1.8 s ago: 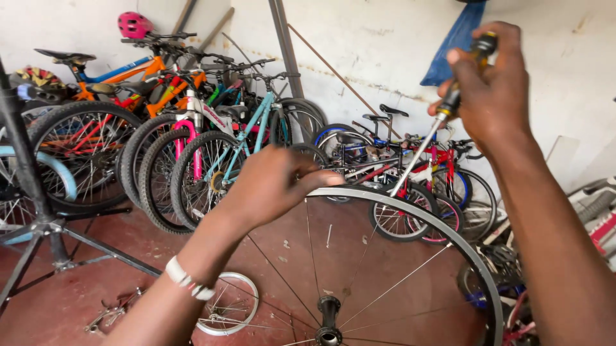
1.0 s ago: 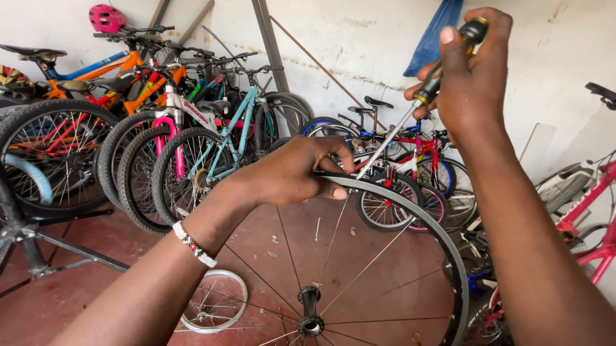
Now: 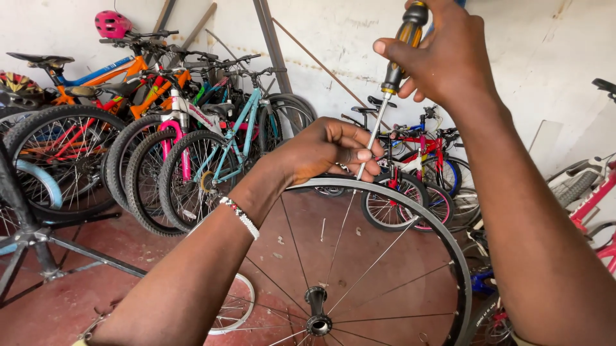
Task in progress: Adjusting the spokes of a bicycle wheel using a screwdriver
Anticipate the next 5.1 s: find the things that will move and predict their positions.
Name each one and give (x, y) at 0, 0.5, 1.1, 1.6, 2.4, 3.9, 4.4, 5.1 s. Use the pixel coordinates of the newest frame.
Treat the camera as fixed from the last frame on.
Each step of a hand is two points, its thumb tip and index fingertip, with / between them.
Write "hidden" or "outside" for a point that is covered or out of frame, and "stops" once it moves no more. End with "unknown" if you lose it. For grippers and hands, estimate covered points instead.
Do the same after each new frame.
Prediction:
black and yellow screwdriver: (389, 92) (381, 89) (382, 90) (386, 92) (382, 90) (381, 92) (385, 93) (375, 91)
left hand: (370, 156)/(379, 155) (369, 157)/(373, 157) (370, 158)/(368, 158) (371, 157)/(369, 163) (370, 168)/(369, 172) (370, 175)/(363, 176) (370, 164)/(365, 169) (364, 169)/(369, 172)
right hand: (379, 49)/(404, 16) (377, 43)/outside (379, 45)/(391, 1) (380, 50)/(399, 7) (376, 48)/(395, 10) (395, 23)/(397, 7) (375, 39)/(404, 10) (380, 25)/(389, 25)

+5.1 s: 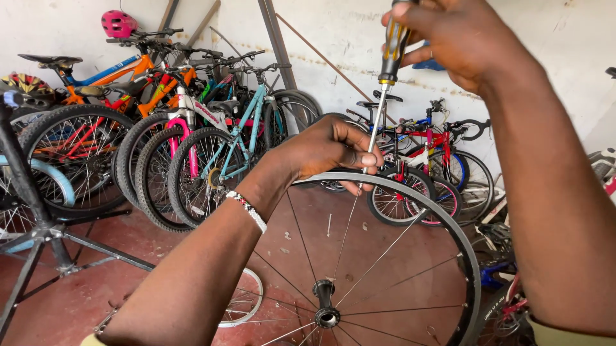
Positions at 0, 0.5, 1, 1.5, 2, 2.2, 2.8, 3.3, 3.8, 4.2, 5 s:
black and yellow screwdriver: (386, 83) (390, 83) (384, 83) (382, 82) (383, 82) (385, 84) (390, 83) (387, 83) (388, 85) (385, 82) (399, 89)
right hand: (392, 15)/(401, 14) (400, 22)/(418, 19) (378, 17)/outside (371, 5)/(381, 4) (379, 15)/(390, 9) (390, 22)/(399, 16) (387, 33)/(402, 26) (395, 24)/(402, 10) (389, 39)/(407, 8) (395, 41)/(397, 2) (389, 42)/(403, 14)

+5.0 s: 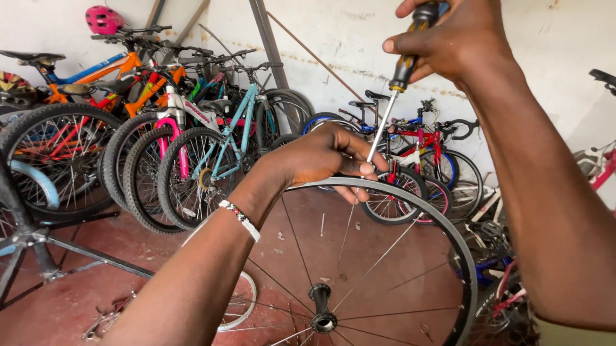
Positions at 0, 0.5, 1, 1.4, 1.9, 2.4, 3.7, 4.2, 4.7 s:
black and yellow screwdriver: (397, 89) (394, 86) (397, 83) (403, 85) (442, 110) (449, 96) (333, 76) (329, 73) (334, 76)
black bicycle wheel without tire: (322, 309) (323, 311) (322, 311) (323, 316) (316, 329) (340, 322) (314, 305) stops
left hand: (373, 171)/(386, 171) (373, 175)/(385, 175) (382, 170)/(386, 176) (384, 156)/(383, 159) (282, 191)/(293, 189) (363, 176)/(371, 176) (336, 150)/(344, 153) (337, 144)/(344, 150) (339, 149)/(349, 152)
right hand: (386, 42)/(401, 14) (386, 37)/(410, 27) (400, 18)/(416, 6) (403, 21)/(423, 17) (469, 47)/(471, 47) (500, 23)/(475, 39) (319, 32)/(330, 13) (309, 40)/outside (310, 31)/outside

